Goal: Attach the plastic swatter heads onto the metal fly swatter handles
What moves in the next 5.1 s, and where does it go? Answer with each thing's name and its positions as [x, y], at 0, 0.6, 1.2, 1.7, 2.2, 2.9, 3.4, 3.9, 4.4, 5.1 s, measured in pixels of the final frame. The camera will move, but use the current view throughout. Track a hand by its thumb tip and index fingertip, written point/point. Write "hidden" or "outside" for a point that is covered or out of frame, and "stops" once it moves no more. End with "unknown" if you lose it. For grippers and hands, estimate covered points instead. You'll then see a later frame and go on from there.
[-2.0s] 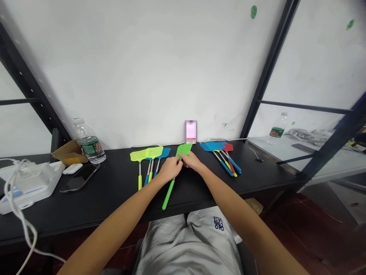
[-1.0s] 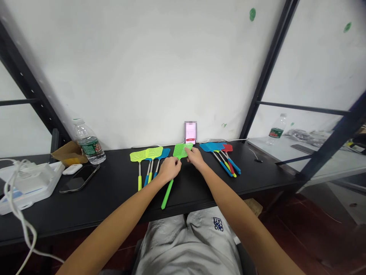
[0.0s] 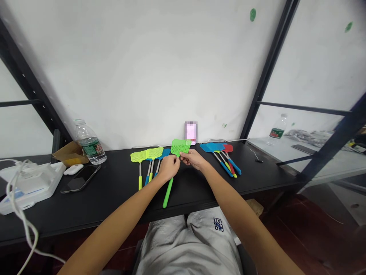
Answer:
green plastic swatter head: [181, 147] [181, 145] [182, 142] [184, 140] [188, 141] [186, 146] [188, 145] [192, 144] [193, 153] [195, 155]
left hand: [179, 159]/[179, 166] [179, 158]/[178, 165] [182, 157]/[181, 164] [183, 156]/[182, 164] [184, 158]/[183, 166] [183, 159]/[182, 167] [185, 161]/[184, 167] stops
right hand: [179, 153]/[182, 157] [180, 152]/[183, 156] [183, 148]/[185, 152] [184, 150]/[185, 150] [183, 151]/[182, 150] [192, 139]/[184, 142] [192, 141]/[189, 140] [195, 139]/[193, 138] [193, 150]/[195, 150] [202, 150]/[205, 146]

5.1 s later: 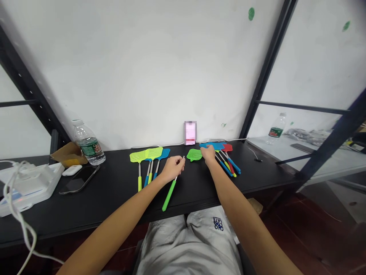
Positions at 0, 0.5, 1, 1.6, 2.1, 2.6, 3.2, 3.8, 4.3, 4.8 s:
metal swatter rod: [179, 169] [177, 168] [178, 169] [190, 155] stops
green swatter handle grip: [169, 196] [169, 195] [170, 195] [183, 163] [183, 163] [184, 162] [184, 163] [182, 173] [182, 176] [178, 177]
left hand: [185, 159]/[182, 167] [184, 159]/[181, 167] [184, 161]/[181, 167] [187, 162]/[185, 167] [188, 162]/[186, 166] [188, 162]/[187, 166] [188, 163]/[188, 165] [191, 167]/[189, 166] [190, 171]/[188, 170] [187, 167]/[185, 167]
right hand: [201, 149]/[205, 145] [186, 146]/[188, 154] [177, 154]/[182, 161] [194, 142]/[198, 149] stops

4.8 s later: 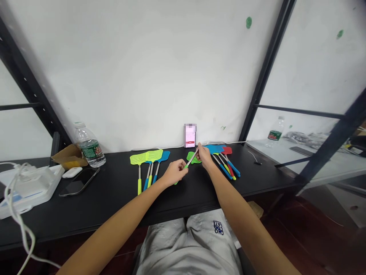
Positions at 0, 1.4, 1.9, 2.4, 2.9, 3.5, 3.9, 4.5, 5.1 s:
green swatter handle grip: [178, 180] hidden hidden hidden [182, 165] stops
left hand: [187, 170]/[186, 170] [187, 166]/[184, 169] [186, 166]/[184, 170] [186, 163]/[186, 168] [188, 163]/[178, 174] [186, 160]/[177, 174] [185, 160]/[178, 174] [185, 161]/[179, 174] [186, 163]/[181, 176]

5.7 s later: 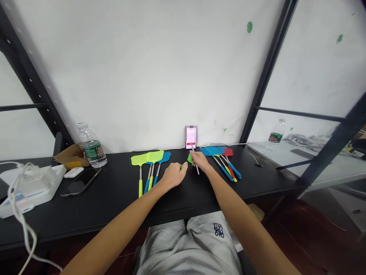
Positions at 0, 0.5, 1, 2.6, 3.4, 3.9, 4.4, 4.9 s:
metal swatter rod: [196, 161] [193, 157] [192, 157] [189, 157] [185, 158] stops
right hand: [189, 150]/[192, 160] [193, 146]/[193, 157] [197, 145]/[194, 153] [193, 147]/[194, 155] [187, 151]/[186, 160] [191, 159]/[201, 154] [190, 164]/[200, 155] [195, 155]/[201, 157]

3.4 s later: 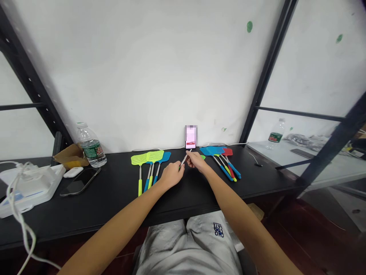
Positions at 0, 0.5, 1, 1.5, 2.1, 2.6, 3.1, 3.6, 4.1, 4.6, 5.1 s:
green plastic swatter head: [202, 157] [194, 159] [193, 159] [195, 161] [198, 154] [198, 155] [201, 156] [203, 157] [201, 156] [199, 155] [198, 145]
metal swatter rod: [185, 158] [186, 161] [185, 161] [186, 161] [183, 161] [183, 161] [189, 165] [191, 166] [190, 165] [189, 166] [186, 159]
right hand: [187, 151]/[186, 160] [191, 159]/[201, 154] [189, 164]/[200, 155] [195, 155]/[201, 157] [205, 146]/[205, 152] [205, 146]/[205, 152] [208, 147]/[208, 153] [208, 148]/[208, 153] [205, 147]/[206, 152] [203, 147]/[206, 151] [206, 145]/[210, 146]

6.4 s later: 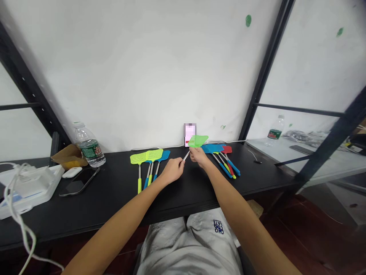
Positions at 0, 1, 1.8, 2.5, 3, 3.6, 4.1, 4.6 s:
green plastic swatter head: [198, 141] [207, 142] [198, 144] [197, 140] [200, 140] [192, 135] [218, 138] [211, 149]
metal swatter rod: [186, 156] [192, 158] [186, 157] [186, 156] [187, 156] [185, 155] [223, 156] hidden
green swatter handle grip: hidden hidden hidden [180, 166] [180, 170] [181, 175] [228, 169] hidden
left hand: [184, 162]/[184, 167] [185, 167]/[183, 172] [182, 165]/[181, 170] [184, 165]/[181, 170] [184, 163]/[185, 169] [185, 162]/[183, 167] [167, 163]/[165, 160] [158, 166]/[159, 165]
right hand: [188, 147]/[194, 152] [201, 143]/[201, 148] [191, 146]/[190, 153] [187, 146]/[187, 154] [190, 144]/[189, 152] [182, 148]/[184, 156] [217, 149]/[222, 153] [218, 157]/[220, 157]

